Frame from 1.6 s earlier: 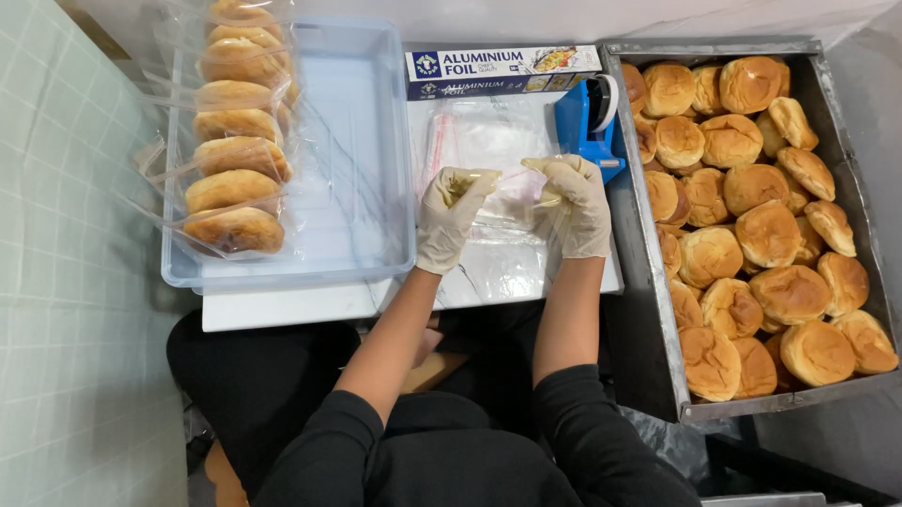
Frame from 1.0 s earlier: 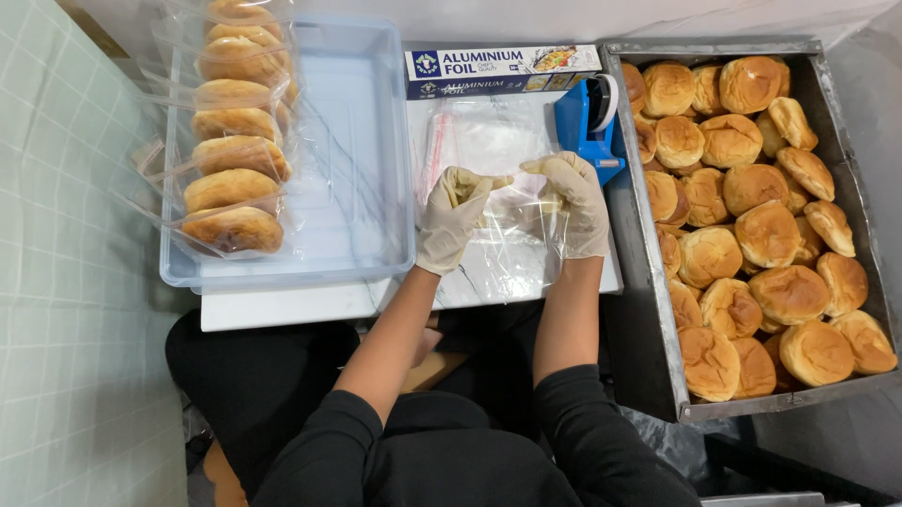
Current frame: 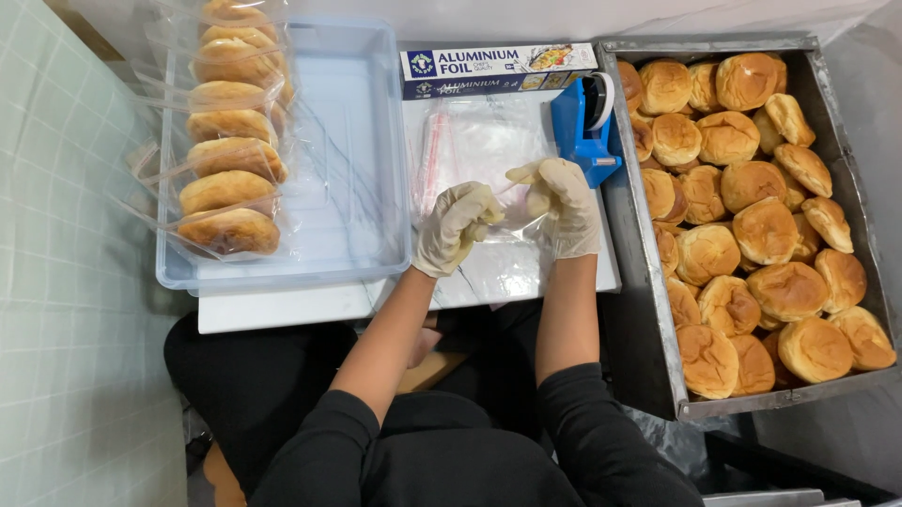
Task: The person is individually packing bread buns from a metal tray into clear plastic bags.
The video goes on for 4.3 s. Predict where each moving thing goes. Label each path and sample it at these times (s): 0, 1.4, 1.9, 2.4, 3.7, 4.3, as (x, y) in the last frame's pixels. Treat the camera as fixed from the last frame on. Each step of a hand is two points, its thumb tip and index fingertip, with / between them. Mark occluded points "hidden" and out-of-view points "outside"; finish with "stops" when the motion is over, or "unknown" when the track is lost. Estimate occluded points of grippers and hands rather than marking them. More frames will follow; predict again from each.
clear plastic bag: (510, 225) (511, 208) (531, 220) (526, 235) (537, 236) (539, 235)
left hand: (481, 193)/(483, 195) (486, 186)/(475, 163) (452, 165)/(482, 174) (464, 182)/(485, 187) (517, 203)/(511, 208) (543, 219)/(530, 218)
right hand: (542, 164)/(517, 176) (572, 153)/(572, 171) (564, 176)/(558, 191) (579, 178)/(564, 191) (567, 216)/(570, 206) (562, 219)/(566, 216)

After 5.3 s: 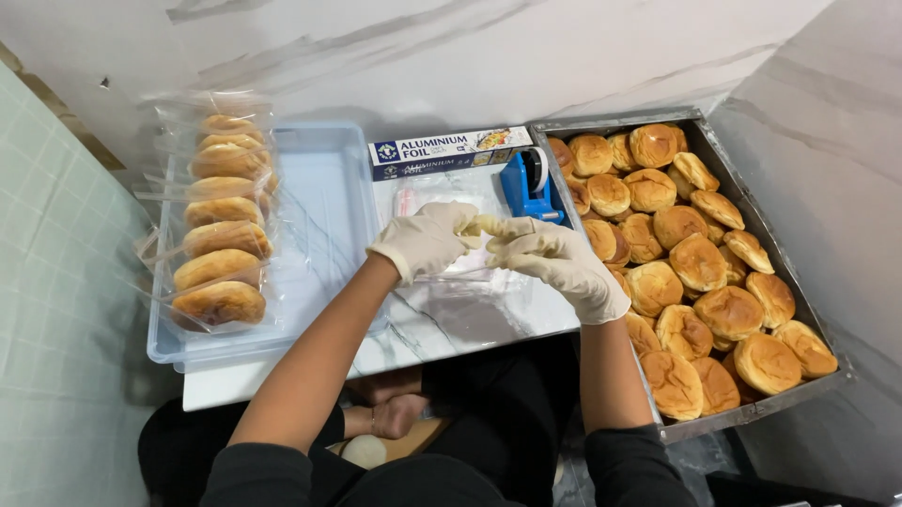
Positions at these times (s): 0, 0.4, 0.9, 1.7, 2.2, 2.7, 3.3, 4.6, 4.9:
clear plastic bag: (476, 279) (478, 292) (474, 321) (476, 334) (472, 316) (497, 311) (484, 317) stops
golden bread bun: (698, 262) (698, 262) (698, 262) (698, 262) (698, 262) (698, 262) (698, 262) hidden (697, 233)
left hand: (467, 249)/(474, 236) (484, 243)/(477, 256) (454, 267)/(455, 272) (434, 272)/(431, 283) (427, 270)/(431, 291) (448, 300)/(456, 306) (442, 286)/(449, 298) stops
right hand: (514, 269)/(500, 264) (520, 252)/(502, 265) (505, 267)/(481, 262) (513, 248)/(503, 269) (496, 255)/(494, 261) (524, 261)/(524, 265) (573, 246)/(569, 250) (731, 248)/(757, 231) (739, 223)/(748, 209)

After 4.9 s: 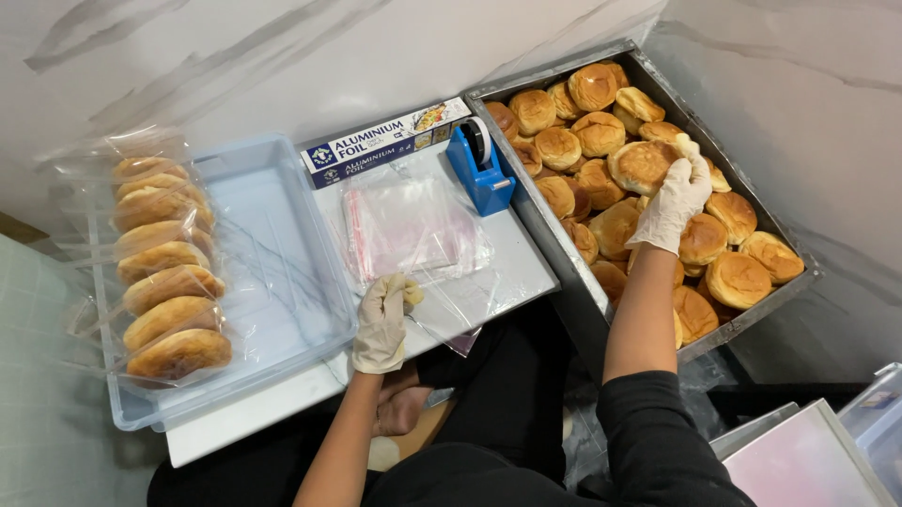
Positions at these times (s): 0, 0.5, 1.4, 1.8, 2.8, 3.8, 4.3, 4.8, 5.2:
clear plastic bag: (450, 299) (447, 296) (449, 299) (446, 301) (435, 319) (416, 310) (410, 309) (415, 306) (419, 304)
golden bread bun: (643, 166) (609, 153) (614, 138) (594, 145) (456, 219) (383, 251) (385, 269) (396, 286) (406, 290)
left hand: (402, 280)/(412, 288) (401, 280)/(411, 287) (400, 282)/(410, 287) (404, 275)/(412, 283) (393, 300)/(402, 308) (373, 290)/(380, 302) (358, 274)/(361, 285) (371, 261)/(376, 272) (380, 253)/(374, 262)
right hand: (681, 146)/(687, 130) (630, 153)/(630, 139) (634, 157)/(643, 137) (615, 155)/(623, 136) (486, 200)/(489, 204) (415, 238)/(401, 206) (408, 244)/(386, 207) (409, 256)/(381, 230) (420, 254)/(397, 238)

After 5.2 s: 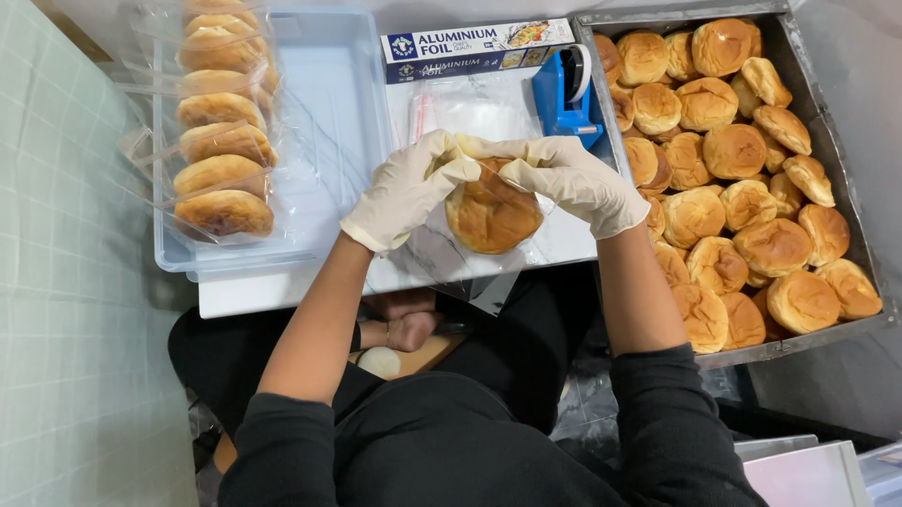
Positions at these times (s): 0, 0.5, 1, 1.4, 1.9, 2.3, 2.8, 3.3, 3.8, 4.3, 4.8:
clear plastic bag: (490, 228) (478, 222) (500, 171) (488, 169) (471, 165) (460, 166) (459, 172) (456, 173) (450, 169) (449, 162) (470, 150)
golden bread bun: (493, 206) (479, 201) (512, 147) (495, 154) (475, 153) (469, 162) (462, 179) (459, 183) (442, 182) (440, 178) (462, 171)
left hand: (469, 162)/(459, 169) (475, 156)/(458, 163) (392, 151)/(369, 116) (429, 188)/(454, 150) (438, 190)/(435, 143) (436, 196)/(428, 147) (442, 216)/(429, 166) (442, 213)/(429, 165) (424, 209)/(410, 183) (431, 199)/(426, 172) (416, 181)/(428, 152)
right hand: (507, 175)/(486, 152) (493, 225)/(471, 151) (530, 143)/(513, 82) (522, 141)/(502, 95) (500, 136)/(478, 102) (491, 135)/(486, 102) (498, 134)/(487, 116) (502, 144)/(488, 115) (530, 150)/(524, 94) (551, 153)/(537, 110) (468, 189)/(470, 155)

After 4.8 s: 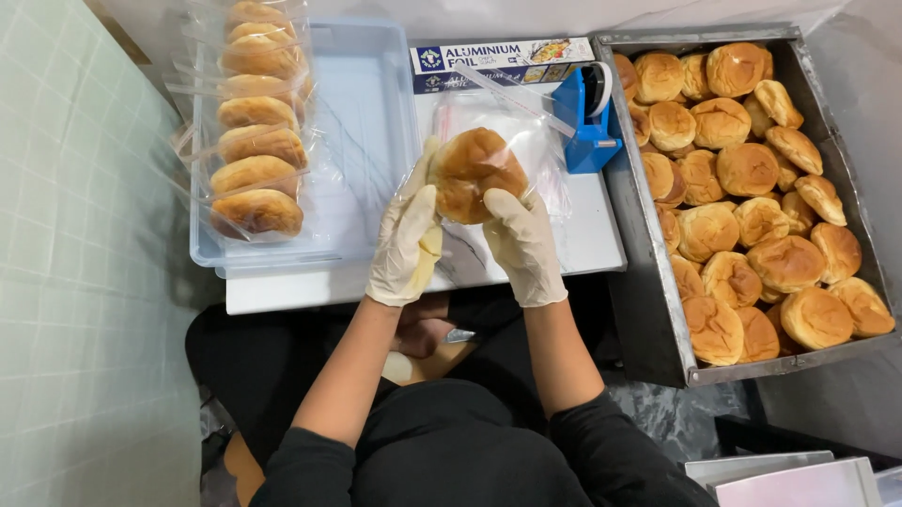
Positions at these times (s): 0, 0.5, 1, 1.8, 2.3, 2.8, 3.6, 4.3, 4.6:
clear plastic bag: (486, 155) (497, 153) (507, 139) (482, 179) (454, 182) (448, 210) (433, 235) (477, 82) (405, 18)
golden bread bun: (478, 175) (484, 173) (495, 155) (482, 195) (453, 194) (448, 220) (437, 247) (464, 99) (399, 31)
left hand: (435, 182)/(445, 156) (408, 191)/(402, 141) (477, 204)/(470, 201) (463, 208)/(455, 165) (437, 197)/(425, 175) (432, 223)/(425, 195) (385, 211)/(394, 204) (349, 243)/(337, 211) (345, 256)/(325, 220)
right hand: (484, 192)/(486, 160) (499, 203)/(504, 163) (500, 179)/(513, 142) (496, 216)/(497, 179) (496, 239)/(502, 183) (507, 250)/(492, 146) (457, 252)/(461, 203) (473, 108)/(507, 61) (417, 36)/outside

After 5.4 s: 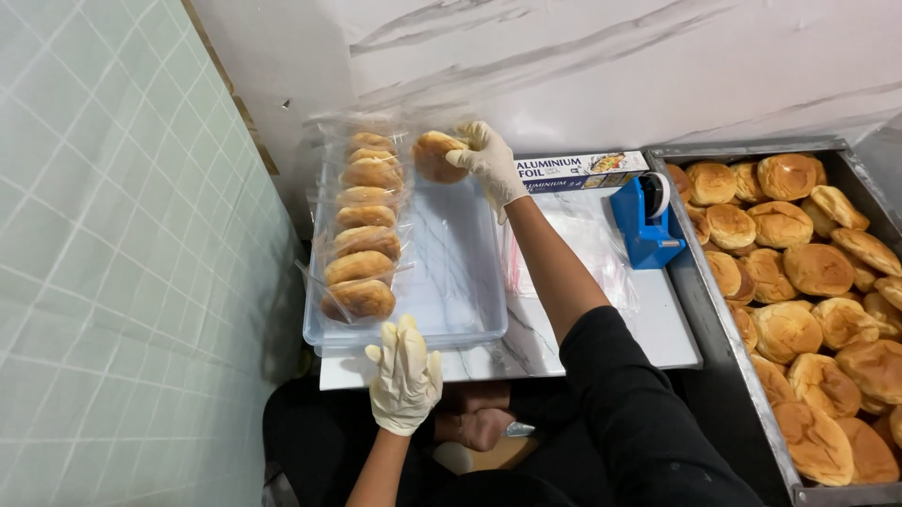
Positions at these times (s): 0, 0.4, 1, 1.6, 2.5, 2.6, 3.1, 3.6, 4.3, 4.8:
left hand: (437, 347)/(414, 326) (431, 343)/(410, 323) (433, 368)/(413, 337) (411, 117)/(395, 80) (415, 133)/(406, 131) (418, 135)/(405, 131) (399, 115)/(390, 119) (404, 114)/(397, 119) (427, 144)/(437, 141) (442, 175)/(465, 170)
right hand: (441, 154)/(453, 127) (438, 158)/(445, 126) (457, 145)/(465, 124) (458, 142)/(469, 119) (458, 147)/(465, 123) (461, 150)/(468, 127) (473, 134)/(478, 114) (468, 127)/(475, 111) (493, 120)/(502, 107) (480, 144)/(491, 140)

